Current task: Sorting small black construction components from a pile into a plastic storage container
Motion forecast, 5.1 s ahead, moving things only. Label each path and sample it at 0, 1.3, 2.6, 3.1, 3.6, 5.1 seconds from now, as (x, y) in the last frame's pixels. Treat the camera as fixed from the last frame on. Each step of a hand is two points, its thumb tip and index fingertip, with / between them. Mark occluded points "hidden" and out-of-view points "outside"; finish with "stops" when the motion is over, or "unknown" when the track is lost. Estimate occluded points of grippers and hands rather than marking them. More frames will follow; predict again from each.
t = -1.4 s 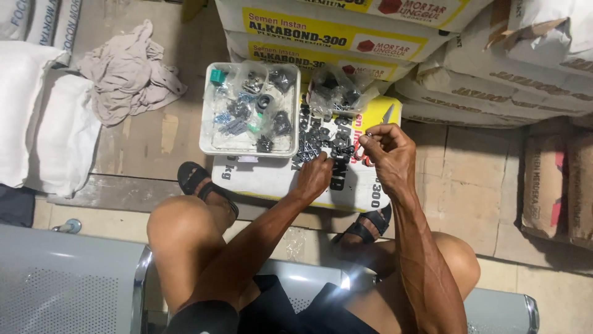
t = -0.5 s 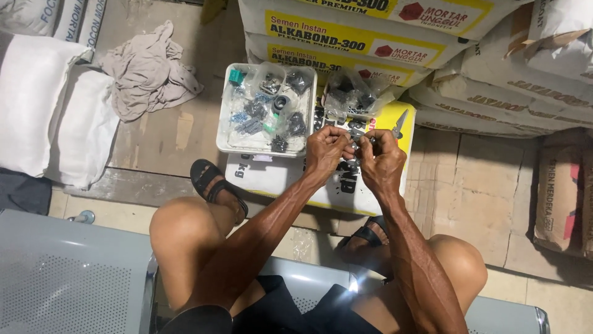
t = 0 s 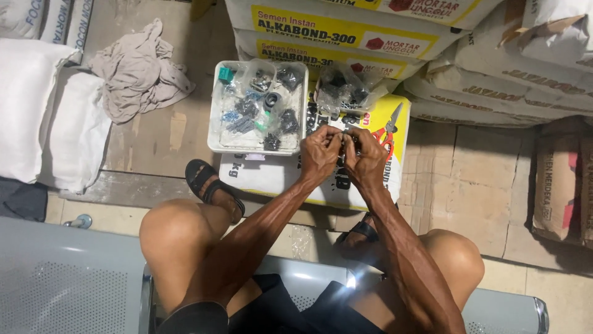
small black plastic clip: hidden hidden (354, 141) (337, 142) (338, 144) hidden
left hand: (336, 137)/(341, 135) (323, 126)/(328, 128) (330, 136)/(330, 132) (327, 134)/(323, 128) (334, 146)/(338, 141) (326, 161)/(330, 162)
right hand: (350, 136)/(347, 134) (329, 161)/(331, 160) (357, 154)/(357, 135) (345, 150)/(340, 137) (343, 149)/(341, 140) (341, 165)/(339, 163)

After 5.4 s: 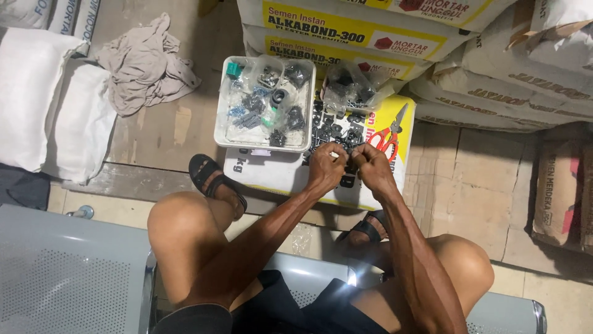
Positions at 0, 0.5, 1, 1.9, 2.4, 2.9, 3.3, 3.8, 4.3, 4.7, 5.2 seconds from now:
small black plastic clip: (353, 154) (352, 148) (350, 143) (343, 140) (356, 138) (360, 143) hidden hidden hidden hidden hidden
left hand: (342, 156)/(344, 156) (351, 153)/(349, 149) (346, 141)/(346, 137) (340, 134)/(340, 132) (347, 139)/(354, 138) (331, 163)/(332, 166) (321, 166)/(322, 169) (317, 164)/(317, 167) (328, 156)/(328, 161) (320, 168)/(322, 170) (340, 152)/(338, 149)
right hand: (355, 154)/(350, 157) (355, 146)/(352, 147) (354, 150)/(350, 144) (346, 151)/(341, 138) (354, 147)/(360, 127) (360, 146)/(361, 141) (345, 152)/(344, 148) (342, 157)/(340, 155) (336, 151)/(333, 151) (329, 146)/(329, 144) (357, 161)/(351, 155)

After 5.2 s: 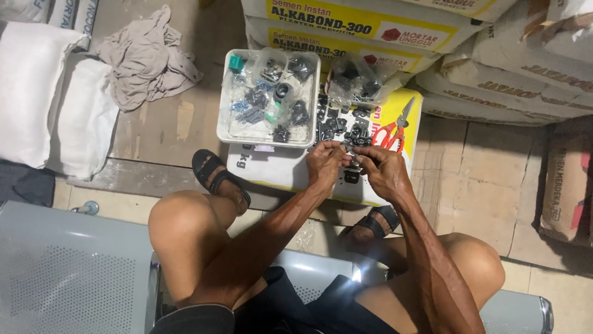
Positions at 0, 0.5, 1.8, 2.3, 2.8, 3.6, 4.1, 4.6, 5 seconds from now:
small black plastic clip: hidden hidden hidden hidden hidden (338, 162) (347, 154) hidden hidden
left hand: (343, 148)/(340, 145) (344, 147)/(348, 145) (319, 167)/(321, 169) (321, 155)/(323, 160) (309, 161)/(312, 162) (332, 157)/(332, 155) (339, 161)/(346, 157) (322, 168)/(325, 164) (326, 157)/(328, 154)
right hand: (360, 157)/(354, 151) (353, 151)/(349, 146) (355, 164)/(357, 160) (329, 161)/(326, 157) (325, 158)/(330, 154) (342, 164)/(337, 161) (348, 155)/(350, 152) (333, 143)/(330, 140) (343, 145)/(344, 140)

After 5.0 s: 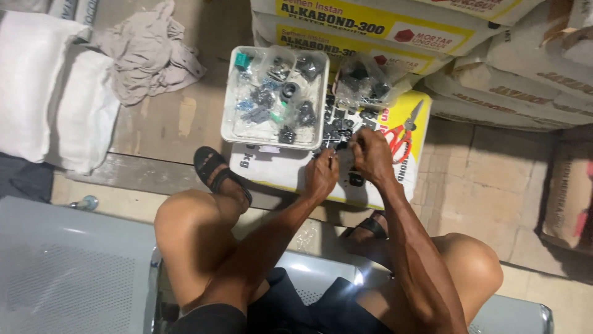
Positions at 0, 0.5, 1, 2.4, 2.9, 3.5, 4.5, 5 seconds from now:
small black plastic clip: (353, 140) (374, 142) (372, 153) (363, 143) hidden hidden hidden hidden
small black plastic clip: hidden hidden hidden hidden hidden (324, 146) (370, 149) (352, 149)
left hand: (333, 158)/(335, 155) (340, 156)/(342, 157) (349, 156)/(351, 156) (358, 148)/(361, 144) (339, 173)/(336, 170) (318, 167)/(319, 167) (350, 150)/(353, 153) (342, 138)/(344, 138)
right hand: (351, 146)/(353, 141) (377, 143)/(371, 138) (373, 156)/(370, 151) (367, 148)/(366, 141) (364, 133)/(362, 131) (327, 161)/(328, 152) (371, 161)/(369, 145) (362, 158)/(356, 149)

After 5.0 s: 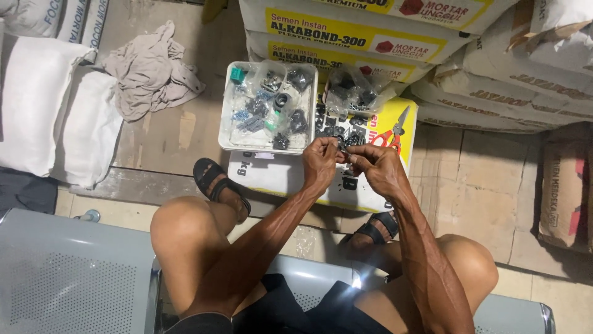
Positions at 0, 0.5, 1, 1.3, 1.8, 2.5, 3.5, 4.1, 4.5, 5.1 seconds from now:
small black plastic clip: (344, 150) (345, 153) (353, 135) (362, 141) hidden hidden hidden hidden hidden hidden
small black plastic clip: hidden hidden hidden hidden hidden hidden (350, 146) (350, 143) (361, 133) (352, 139)
left hand: (334, 142)/(337, 141) (336, 150)/(342, 147) (345, 139)/(352, 138) (339, 160)/(338, 159) (319, 165)/(320, 166) (322, 163)/(321, 157) (338, 143)/(338, 142) (342, 143)/(342, 141) (351, 132)/(354, 132) (345, 137)/(349, 141)
right hand: (352, 158)/(347, 149) (349, 159)/(345, 155) (356, 141)/(355, 133) (362, 144)/(364, 140) (339, 144)/(335, 143) (347, 152)/(345, 150) (353, 149)/(353, 142) (355, 147)/(352, 142) (364, 139)/(363, 127) (348, 144)/(354, 136)

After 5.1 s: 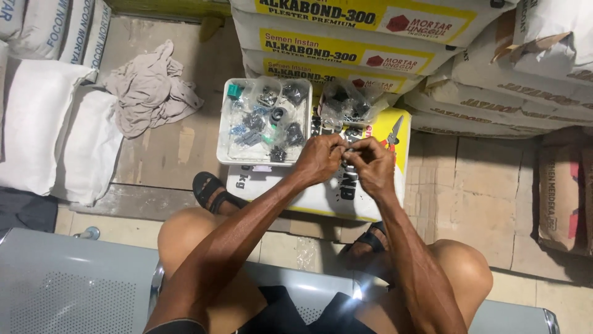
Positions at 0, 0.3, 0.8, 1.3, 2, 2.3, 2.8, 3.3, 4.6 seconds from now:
left hand: (340, 148)/(345, 152) (329, 142)/(331, 144) (333, 148)/(328, 150) (340, 156)/(334, 156) (339, 167)/(333, 167) (347, 158)/(351, 155) (356, 144)/(355, 144) (359, 145)/(358, 146) (320, 175)/(319, 180)
right hand: (344, 154)/(349, 147) (319, 161)/(323, 152) (367, 157)/(365, 150) (361, 155)/(364, 156) (366, 153)/(363, 152) (361, 147)/(361, 145) (364, 149)/(365, 142) (359, 150)/(364, 148) (356, 168)/(355, 170)

